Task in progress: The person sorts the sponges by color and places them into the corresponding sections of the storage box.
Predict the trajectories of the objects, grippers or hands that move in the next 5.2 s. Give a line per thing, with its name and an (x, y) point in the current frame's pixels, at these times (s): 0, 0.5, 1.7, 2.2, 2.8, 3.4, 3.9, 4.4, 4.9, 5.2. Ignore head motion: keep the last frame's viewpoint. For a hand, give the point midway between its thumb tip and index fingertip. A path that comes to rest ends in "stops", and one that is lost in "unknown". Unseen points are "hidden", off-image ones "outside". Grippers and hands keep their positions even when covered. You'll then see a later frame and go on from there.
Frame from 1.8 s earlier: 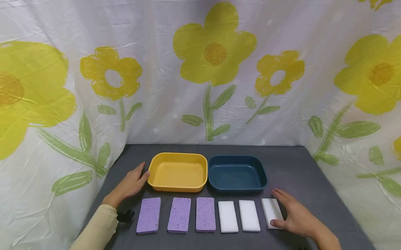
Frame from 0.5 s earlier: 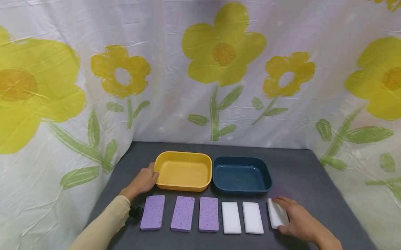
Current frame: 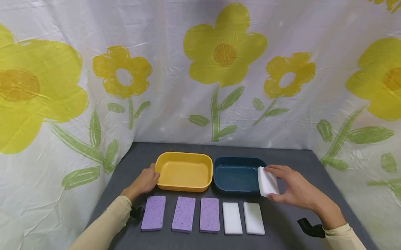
white sponge: (268, 182) (232, 163) (197, 170) (196, 174) stops
right hand: (262, 182) (227, 163) (192, 171) (193, 175) (195, 168) (212, 156) (228, 159) (241, 175) (250, 194) (252, 204)

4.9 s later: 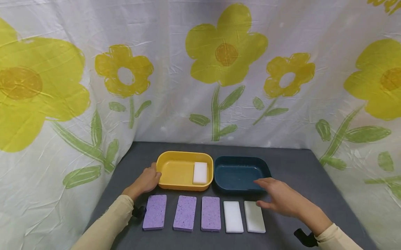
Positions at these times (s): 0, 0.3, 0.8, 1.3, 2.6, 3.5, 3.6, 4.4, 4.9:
white sponge: (254, 217) (254, 217) (253, 216) (254, 216) (254, 208) (233, 178) (230, 175) (205, 167) (194, 163)
right hand: (251, 193) (253, 203) (249, 216) (249, 220) (249, 210) (229, 179) (226, 177) (200, 166) (189, 164)

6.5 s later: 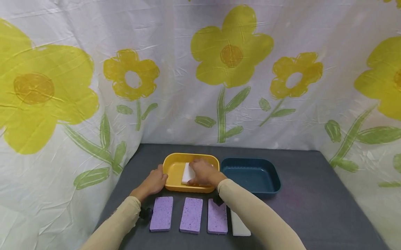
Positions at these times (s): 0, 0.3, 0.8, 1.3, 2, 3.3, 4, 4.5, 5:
right hand: (185, 174) (185, 175) (188, 170) (192, 166) (204, 166) (221, 189) (226, 207) (229, 218) (231, 220)

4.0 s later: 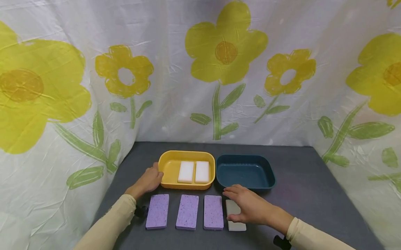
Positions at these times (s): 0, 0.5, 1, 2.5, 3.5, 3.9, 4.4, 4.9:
white sponge: (234, 215) (234, 216) (234, 216) (227, 182) (206, 162) (200, 165) (195, 167) (193, 172)
right hand: (221, 204) (225, 214) (226, 216) (220, 182) (198, 162) (192, 165) (189, 167) (187, 171)

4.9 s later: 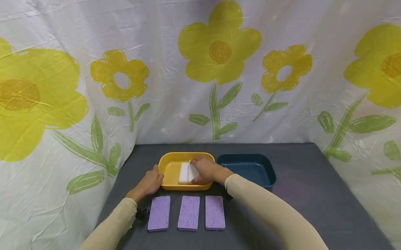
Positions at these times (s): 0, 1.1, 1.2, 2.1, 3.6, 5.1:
left hand: (158, 171) (158, 171) (158, 171) (158, 171) (157, 167) (154, 202)
right hand: (187, 172) (220, 152) (228, 150) (266, 159) stops

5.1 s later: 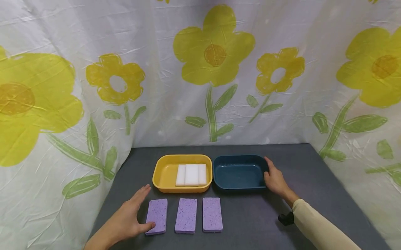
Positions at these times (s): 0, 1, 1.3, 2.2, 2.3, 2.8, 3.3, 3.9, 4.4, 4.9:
purple sponge: (157, 216) (158, 216) (159, 216) (177, 202) (183, 195) (217, 177) (240, 172) (248, 170) (250, 175) (249, 176)
left hand: (151, 204) (156, 216) (156, 216) (175, 201) (181, 195) (214, 177) (236, 172) (244, 171) (245, 176) (245, 172)

